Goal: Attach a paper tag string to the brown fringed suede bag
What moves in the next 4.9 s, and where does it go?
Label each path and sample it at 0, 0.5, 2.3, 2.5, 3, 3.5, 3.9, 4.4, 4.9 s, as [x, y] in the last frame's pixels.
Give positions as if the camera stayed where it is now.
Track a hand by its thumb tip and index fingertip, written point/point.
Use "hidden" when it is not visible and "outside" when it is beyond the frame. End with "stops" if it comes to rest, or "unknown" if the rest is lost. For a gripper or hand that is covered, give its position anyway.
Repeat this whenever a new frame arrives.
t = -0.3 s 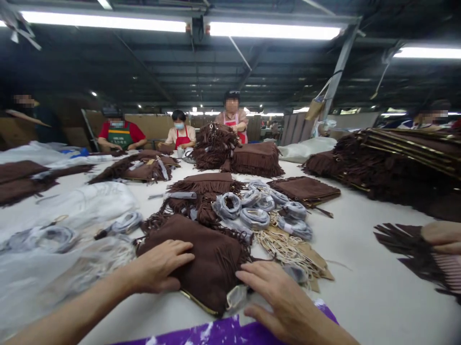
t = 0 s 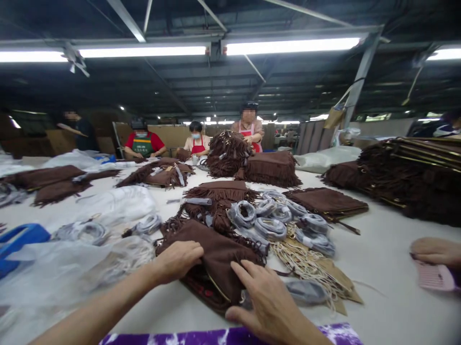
brown fringed suede bag: [212, 261] [209, 257] [202, 257] [203, 258] [203, 251] [201, 247] [201, 247] [201, 248] [204, 251]
brown paper tag with string: hidden hidden hidden hidden hidden hidden hidden [301, 242] [306, 219]
left hand: [199, 258]/[196, 264] [188, 256]/[205, 250] [249, 308]/[250, 324] [266, 295]/[265, 303] [262, 293]/[263, 295] [257, 294]/[267, 293] [259, 289]/[268, 293] [260, 287]/[268, 289] [309, 271]/[315, 257]
right hand: [229, 315]/[230, 265] [242, 262]/[240, 272] [292, 310]/[276, 292] [292, 308]/[283, 305] [312, 250]/[303, 253] [304, 238]/[302, 243] [319, 245]/[327, 260] [312, 246]/[308, 252] [312, 213]/[304, 221]

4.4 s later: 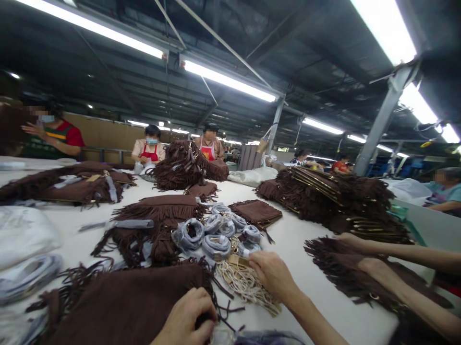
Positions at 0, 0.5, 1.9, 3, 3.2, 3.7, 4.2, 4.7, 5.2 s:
brown fringed suede bag: [126, 307] [130, 315] [137, 323] [135, 319] [134, 317] [138, 309] [139, 310] [140, 308] [136, 319]
brown paper tag with string: [243, 261] [248, 242] outside outside outside outside outside outside outside
left hand: [204, 331]/[213, 330] [250, 297]/[254, 277] [214, 321]/[214, 336] outside outside outside outside outside [195, 320]/[197, 327]
right hand: [251, 263]/[249, 270] [253, 237]/[246, 243] [233, 338]/outside outside [222, 344]/outside outside outside outside outside/[209, 334]

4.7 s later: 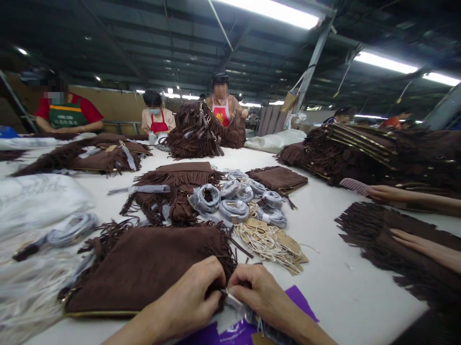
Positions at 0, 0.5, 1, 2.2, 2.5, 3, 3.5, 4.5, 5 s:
brown fringed suede bag: [148, 268] [145, 281] [145, 281] [145, 281] [145, 281] [145, 281] [145, 281] [145, 281] [160, 290]
brown paper tag with string: [262, 339] [262, 338] [258, 330] hidden hidden [237, 317] [226, 269] [230, 272] [240, 274]
left hand: [212, 296]/[224, 294] [213, 271]/[215, 277] [213, 260]/[213, 261] [223, 215]/[223, 214] unknown
right hand: [235, 293]/[230, 297] [237, 297]/[226, 283] [232, 290]/[226, 278] unknown

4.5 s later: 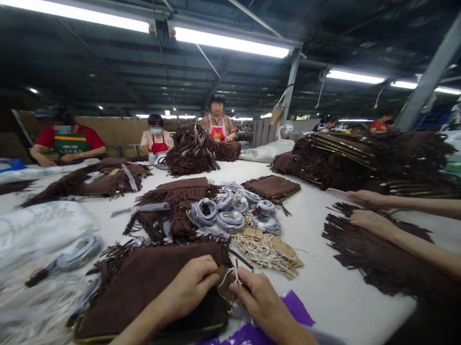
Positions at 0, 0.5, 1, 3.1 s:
brown fringed suede bag: [155, 290] [164, 291] [152, 303] [153, 293]
brown paper tag with string: [228, 281] [239, 283] hidden hidden
left hand: [217, 275]/[213, 287] [200, 244]/[200, 247] [91, 330]/[110, 326] unknown
right hand: [233, 284]/[235, 293] [242, 289]/[241, 295] [200, 344]/[183, 342] outside

